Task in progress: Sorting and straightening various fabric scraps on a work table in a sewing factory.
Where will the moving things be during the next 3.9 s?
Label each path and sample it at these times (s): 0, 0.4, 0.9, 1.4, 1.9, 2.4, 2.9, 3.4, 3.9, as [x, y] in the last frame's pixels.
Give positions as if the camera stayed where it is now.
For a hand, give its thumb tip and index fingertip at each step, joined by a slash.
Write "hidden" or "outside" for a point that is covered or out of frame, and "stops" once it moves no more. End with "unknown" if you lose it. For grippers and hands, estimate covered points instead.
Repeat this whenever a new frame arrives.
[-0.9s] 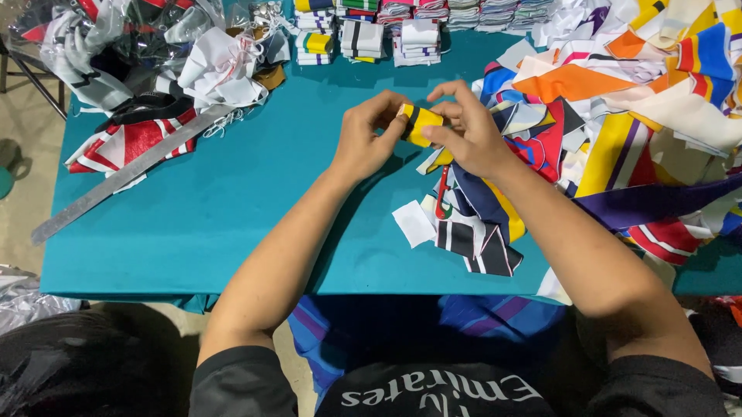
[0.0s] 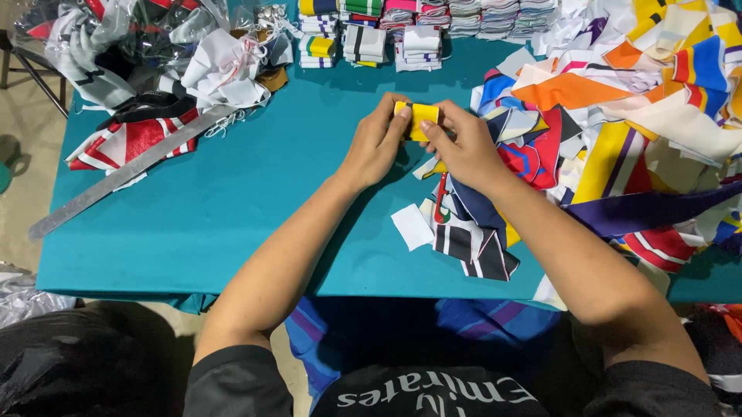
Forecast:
stack of yellow fabric pieces with dark stripe: [419, 119] [423, 119] [423, 119] [418, 120] [419, 119] [417, 120] [418, 120] [423, 117] [427, 44]
left hand: [403, 106]/[416, 112] [413, 109]/[421, 113] [413, 109]/[418, 114] [403, 102]/[412, 108] [417, 107]/[417, 109] [413, 104]/[414, 111] [416, 102]/[411, 123] [419, 104]/[415, 123] [413, 115]/[399, 139]
right hand: [423, 123]/[420, 120] [430, 111]/[422, 113] [429, 114]/[423, 118] [424, 116]/[419, 118] [430, 112]/[422, 114] [427, 115]/[420, 121] [429, 112]/[421, 117] [431, 104]/[424, 108] [437, 36]/[440, 41]

